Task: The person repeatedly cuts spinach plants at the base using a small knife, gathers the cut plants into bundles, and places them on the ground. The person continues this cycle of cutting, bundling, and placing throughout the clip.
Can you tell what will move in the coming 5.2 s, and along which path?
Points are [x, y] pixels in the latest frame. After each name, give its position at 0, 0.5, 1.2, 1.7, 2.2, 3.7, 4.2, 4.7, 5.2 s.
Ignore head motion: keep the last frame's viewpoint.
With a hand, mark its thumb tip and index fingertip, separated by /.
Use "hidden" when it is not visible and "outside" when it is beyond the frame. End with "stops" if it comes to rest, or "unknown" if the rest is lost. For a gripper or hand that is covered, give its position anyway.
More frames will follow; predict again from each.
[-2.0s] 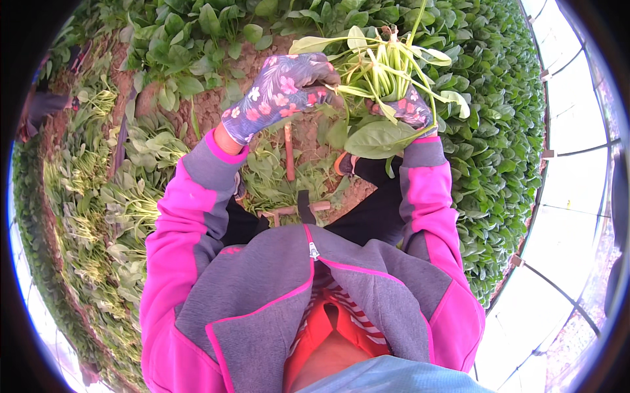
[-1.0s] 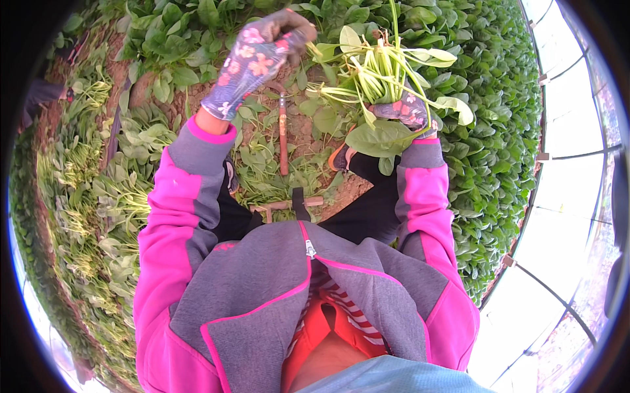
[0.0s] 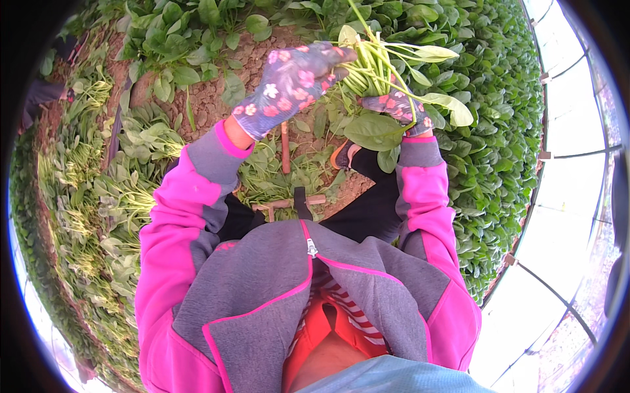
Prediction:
trimmed spinach bunch: [378, 79] [373, 76] [381, 78] [363, 79] [352, 95] [351, 98] [355, 101] [356, 94] [389, 99]
left hand: [336, 71]/[349, 55] [335, 62]/[329, 54] [340, 90]/[346, 81] [329, 59]/[327, 53] [316, 82]/[319, 69] [289, 68]/[290, 68] [318, 92]/[337, 80] [309, 92]/[317, 81] [345, 104]/[369, 65]
right hand: [360, 99]/[356, 69] [367, 92]/[357, 79] [371, 90]/[374, 74] [355, 91]/[355, 68] [346, 98]/[335, 72] [349, 98]/[343, 70] [353, 91]/[345, 69] [357, 90]/[351, 67] [383, 95]/[390, 71]

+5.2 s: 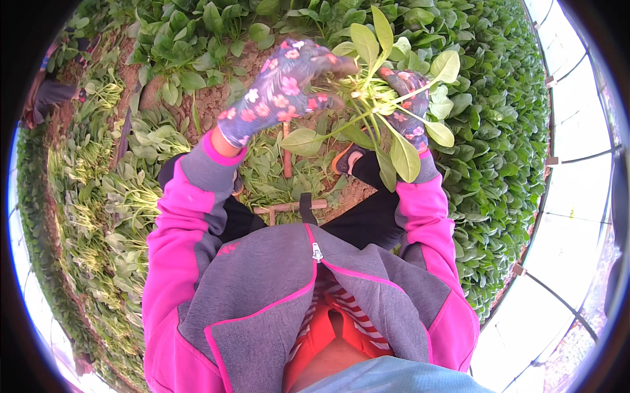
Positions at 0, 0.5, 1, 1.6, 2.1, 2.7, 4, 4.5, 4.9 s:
trimmed spinach bunch: [379, 96] [415, 128] [413, 165] [387, 167] [374, 172] [372, 137] [400, 119] [396, 116] [389, 118]
left hand: [330, 99]/[350, 60] [322, 91]/[331, 67] [400, 166]/[401, 157] [327, 168]/[322, 138] [288, 129]/[288, 123] [283, 104]/[285, 94] [365, 108]/[357, 85] [266, 82]/[269, 59] [329, 112]/[329, 87]
right hand: [374, 93]/[379, 68] [409, 126]/[423, 108] [398, 161]/[422, 140] [376, 164]/[396, 142] [364, 162]/[370, 143] [364, 151]/[379, 117] [361, 138]/[372, 102] [376, 131]/[380, 106] [377, 129]/[371, 109]

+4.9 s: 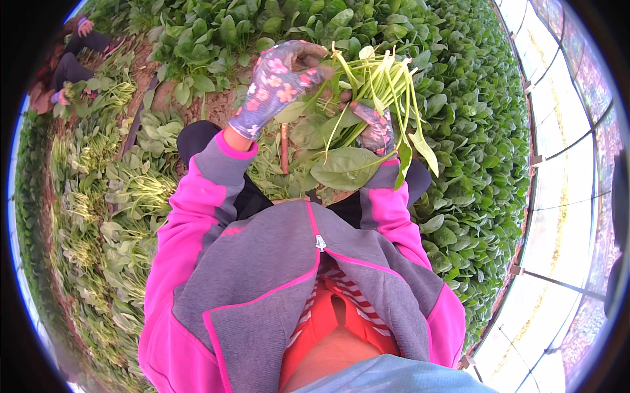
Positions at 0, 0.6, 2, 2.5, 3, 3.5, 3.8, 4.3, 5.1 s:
trimmed spinach bunch: [370, 93] [370, 97] [359, 105] [333, 96] [314, 89] [331, 108] [331, 98] [328, 72] [340, 61]
left hand: [326, 68]/[325, 56] [294, 59]/[301, 39] [359, 74]/[359, 54] [351, 100]/[321, 36] [319, 86]/[310, 21] [346, 92]/[346, 45] [330, 65]/[323, 39] [335, 52]/[338, 36] [306, 43]/[308, 35]
right hand: [361, 101]/[356, 89] [358, 114]/[354, 96] [353, 108]/[333, 97] [330, 106]/[339, 83] [363, 110]/[385, 71] [347, 112]/[333, 92] [355, 94]/[330, 85] [327, 93]/[340, 66] [337, 71]/[343, 41]

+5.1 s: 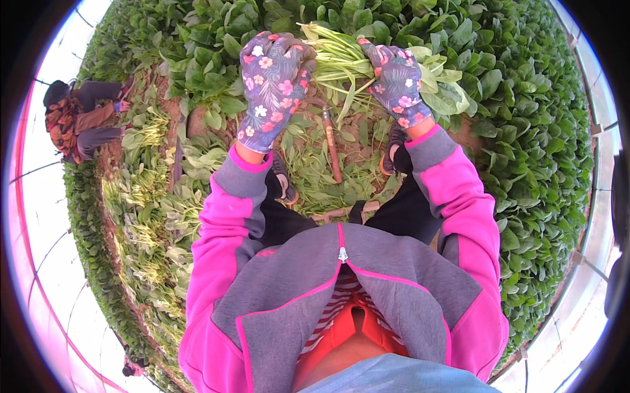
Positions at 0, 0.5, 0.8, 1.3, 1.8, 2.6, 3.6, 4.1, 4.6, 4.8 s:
trimmed spinach bunch: [364, 65] [346, 62] [349, 64] [336, 60] [328, 66] [331, 77] [347, 64] [359, 79] [358, 90] [358, 91]
left hand: [309, 62]/[308, 52] [286, 56]/[281, 42] [319, 85]/[334, 67] [249, 71]/[248, 55] [274, 81]/[274, 65] [219, 76]/[223, 72] [303, 73]/[298, 70] [269, 60]/[267, 49] [268, 55]/[272, 44] [287, 70]/[296, 55]
right hand: [365, 77]/[360, 39] [354, 78]/[344, 43] [353, 77]/[339, 42] [345, 76]/[331, 40] [346, 84]/[325, 45] [349, 91]/[334, 51] [352, 76]/[350, 45] [363, 87]/[361, 60] [360, 102]/[351, 71] [362, 113]/[352, 77]

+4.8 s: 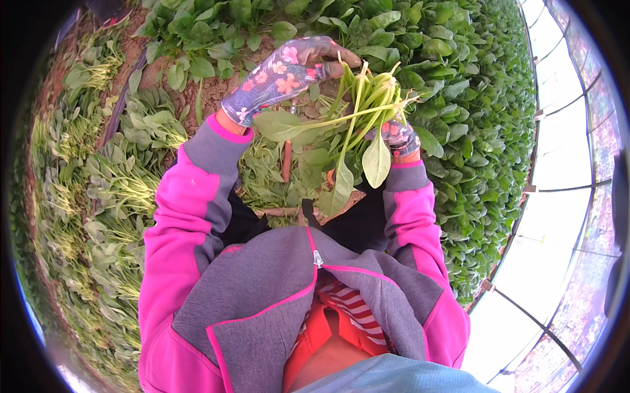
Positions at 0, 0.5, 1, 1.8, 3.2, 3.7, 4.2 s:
trimmed spinach bunch: [364, 110] [358, 114] [351, 118] [361, 100] [362, 107] [377, 107] [354, 79]
left hand: [343, 71]/[352, 59] [311, 46]/[317, 36] [338, 81]/[346, 72] [321, 46]/[324, 36] [345, 85]/[349, 81] [334, 57]/[333, 33] [374, 91]/[346, 25]
right hand: [363, 133]/[362, 94] [359, 129]/[360, 99] [364, 111]/[354, 98] [375, 110]/[372, 89] [386, 99]/[370, 94] [377, 113]/[382, 91] [334, 105]/[342, 79]

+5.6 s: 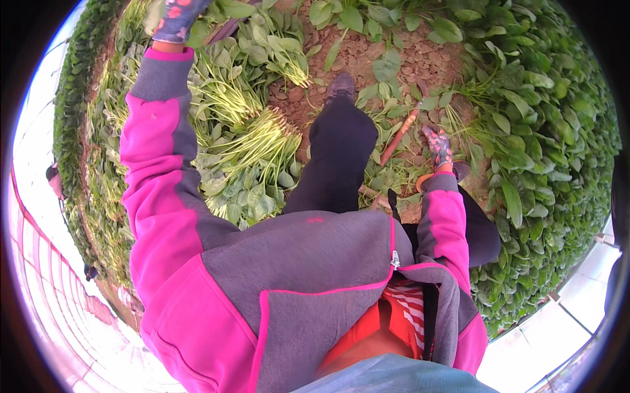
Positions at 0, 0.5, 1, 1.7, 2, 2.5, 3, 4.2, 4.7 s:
trimmed spinach bunch: [197, 15] [270, 58] [273, 55] [278, 38] [278, 38] hidden hidden hidden hidden
small sickle knife with wooden handle: [407, 124] [407, 124] [413, 126] [444, 89] [444, 79] [437, 46] [421, 36] [397, 61] [389, 78]
leafy spinach bunch: hidden hidden hidden hidden [406, 3] outside outside outside outside
left hand: outside [296, 82]/[303, 81] [295, 89]/[313, 79] [411, 54]/[418, 51] [439, 37]/[436, 37] [407, 5]/[402, 3] [404, 6]/[401, 5] [368, 17]/[380, 9] [369, 13]/[368, 13]
right hand: [423, 128]/[425, 126] [399, 144]/[406, 153] [398, 153]/[397, 154] [409, 112]/[408, 116] [408, 99]/[408, 104] [407, 58]/[408, 64] [402, 53]/[395, 54] [372, 82]/[372, 82] [371, 106]/[364, 111]

